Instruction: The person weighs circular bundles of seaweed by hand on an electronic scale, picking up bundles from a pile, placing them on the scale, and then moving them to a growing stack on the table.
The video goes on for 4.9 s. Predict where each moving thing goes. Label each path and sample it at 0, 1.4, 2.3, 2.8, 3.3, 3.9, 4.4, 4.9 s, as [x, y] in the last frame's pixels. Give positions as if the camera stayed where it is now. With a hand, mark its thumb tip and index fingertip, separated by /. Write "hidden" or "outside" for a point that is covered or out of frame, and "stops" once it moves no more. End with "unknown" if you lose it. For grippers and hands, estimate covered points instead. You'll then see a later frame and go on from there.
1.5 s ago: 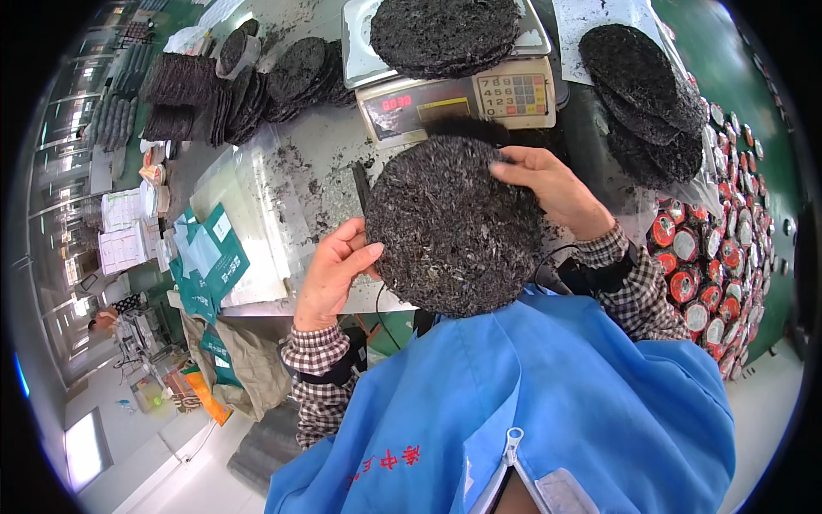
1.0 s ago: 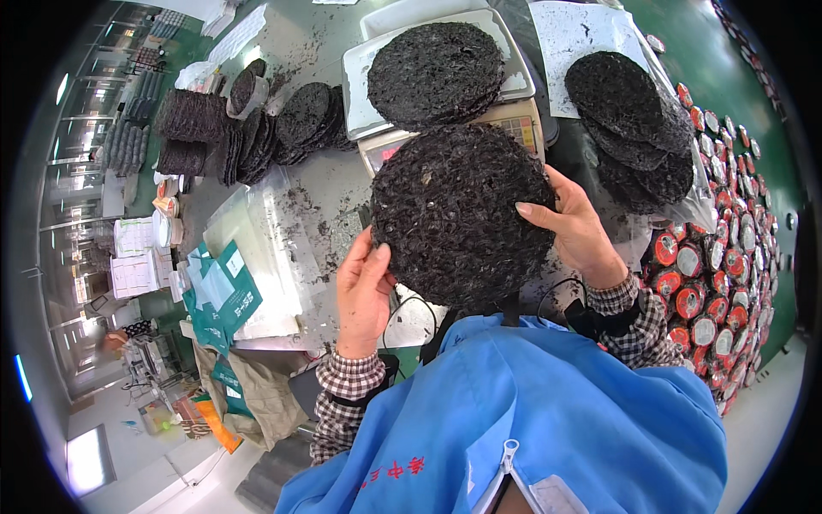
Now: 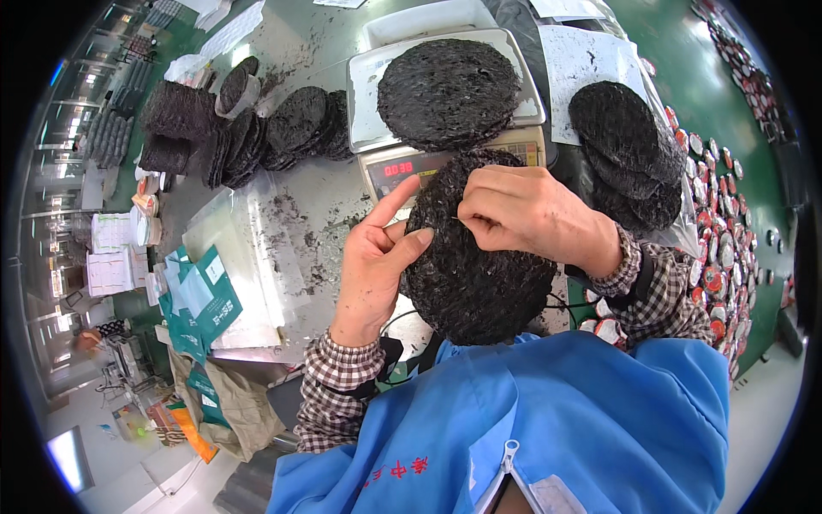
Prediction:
stack of round seaweed sheets: [448, 93] [448, 93] [448, 93] [448, 93] [448, 93] [448, 93] [228, 128] [252, 134]
round dark seaweed sheet: [479, 248] [439, 90] [439, 90] [439, 90] hidden hidden hidden hidden
thin ragged seaweed sheet: hidden [484, 251] [305, 194] [303, 115] [441, 85] hidden hidden hidden
left hand: [430, 237]/[415, 182] [459, 257]/[435, 240] [285, 201]/[273, 197] [273, 128]/[272, 121] [296, 157]/[301, 151] [347, 97]/[334, 87] [231, 167]/[236, 161] [384, 229]/[375, 218]
right hand: [480, 226]/[484, 215] [497, 262]/[511, 237] [456, 245]/[454, 207] [443, 158]/[420, 111] [508, 149]/[507, 102] [528, 67]/[535, 52] [393, 141]/[389, 96] [545, 253]/[560, 241]

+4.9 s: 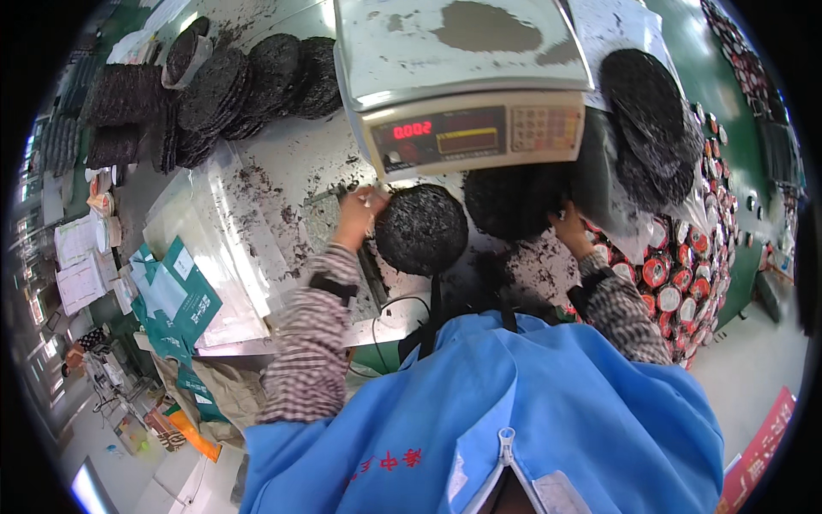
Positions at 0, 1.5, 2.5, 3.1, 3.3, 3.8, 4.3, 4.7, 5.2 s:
round seaweed bundle: [421, 230] [593, 215] [346, 201] [433, 202] [403, 188] [460, 190] [599, 50] [477, 43] [477, 43]
round seaweed bundle: [516, 200] [516, 200] [516, 200] [516, 200] [516, 200] [516, 200] [516, 200] [509, 197] [550, 232]
left hand: [375, 194]/[363, 180] [591, 306]/[592, 235] [334, 316]/[339, 256] [360, 330]/[387, 240] [340, 302]/[374, 225] [376, 266]/[374, 219] [400, 211]/[359, 174] [476, 203]/[452, 197] [573, 313]/[570, 264]
right hand: [548, 213]/[563, 201] [623, 285]/[564, 218] [649, 216]/[632, 195] [504, 339]/[490, 300] [532, 270]/[571, 203] [621, 183]/[603, 165] [594, 117]/[602, 72] [535, 220]/[534, 193] [625, 239]/[557, 224]

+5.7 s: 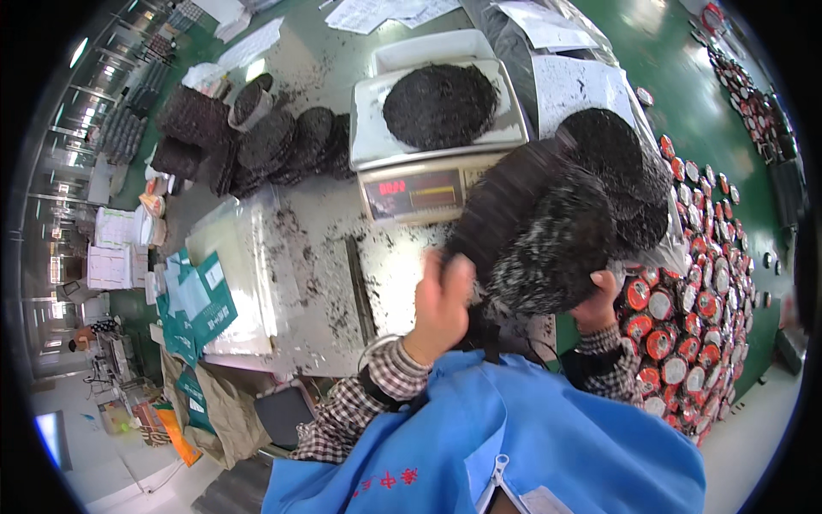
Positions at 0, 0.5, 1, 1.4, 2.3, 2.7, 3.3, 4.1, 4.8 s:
round seaweed bundle: [550, 240] [556, 244] [537, 229] [535, 223] [559, 212] [558, 248] [542, 242] [468, 276] [460, 274]
thin ragged seaweed sheet: hidden hidden hidden hidden hidden hidden hidden [414, 297] [448, 106]
left hand: [453, 257]/[449, 220] [373, 133]/[349, 126] [542, 311]/[554, 260] [552, 319]/[558, 259] [490, 226]/[466, 163] [524, 331]/[547, 312] [350, 149]/[325, 143] [407, 294]/[396, 287] [381, 171]/[377, 172]
right hand: [601, 276]/[571, 238] [606, 284]/[585, 242] [606, 315]/[547, 245] [624, 283]/[555, 238] [604, 258]/[577, 230] [609, 280]/[588, 263] [605, 251]/[579, 238] [476, 277]/[481, 242] [478, 87]/[464, 84]

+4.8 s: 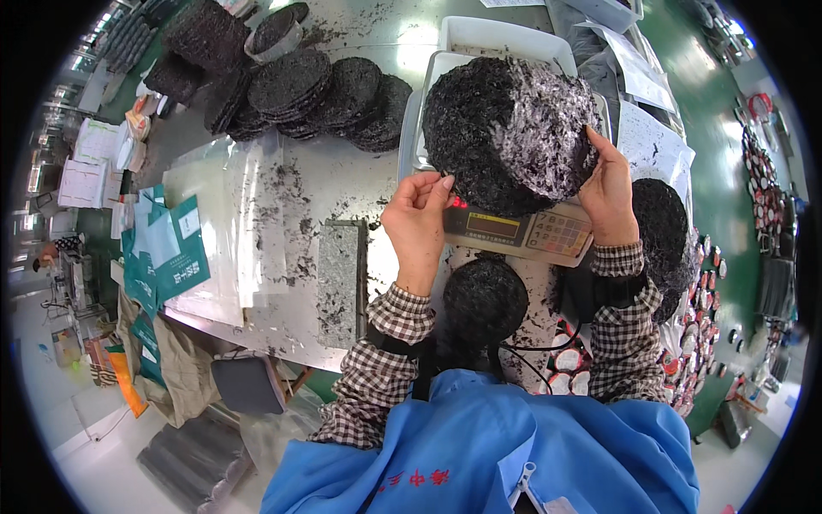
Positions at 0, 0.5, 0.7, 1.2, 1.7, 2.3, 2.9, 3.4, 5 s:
round seaweed bundle: [488, 136] [488, 136] [488, 136] [488, 136] [488, 136] [520, 123] [450, 125] [513, 140] [237, 68]
thin ragged seaweed sheet: [546, 128] [530, 122] [534, 121] [506, 133] hidden hidden hidden hidden hidden
left hand: [449, 178]/[441, 176] [448, 177]/[442, 178] [424, 185]/[425, 184] [437, 23]/[417, 24] [440, 159]/[437, 152] outside [388, 121]/[366, 108] [369, 159]/[362, 78] [255, 100]/[233, 95]
right hand: [591, 127]/[574, 115] [576, 115]/[565, 108] [589, 118]/[574, 107] [531, 295]/[526, 270] [503, 202]/[503, 154] [525, 189]/[534, 138] [536, 112]/[531, 94] [616, 157]/[614, 102] [523, 293]/[531, 280]

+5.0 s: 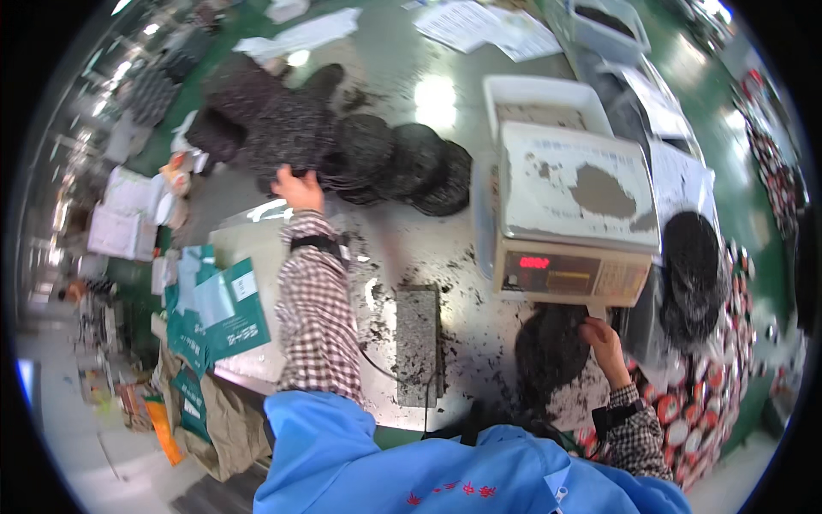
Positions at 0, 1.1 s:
round seaweed bundle: [288, 137] [423, 212]
round seaweed bundle: [552, 347] [575, 374]
left hand: [313, 171]/[289, 165] [566, 419]/[564, 383]
right hand: [584, 334]/[588, 322] [601, 375]/[556, 370]

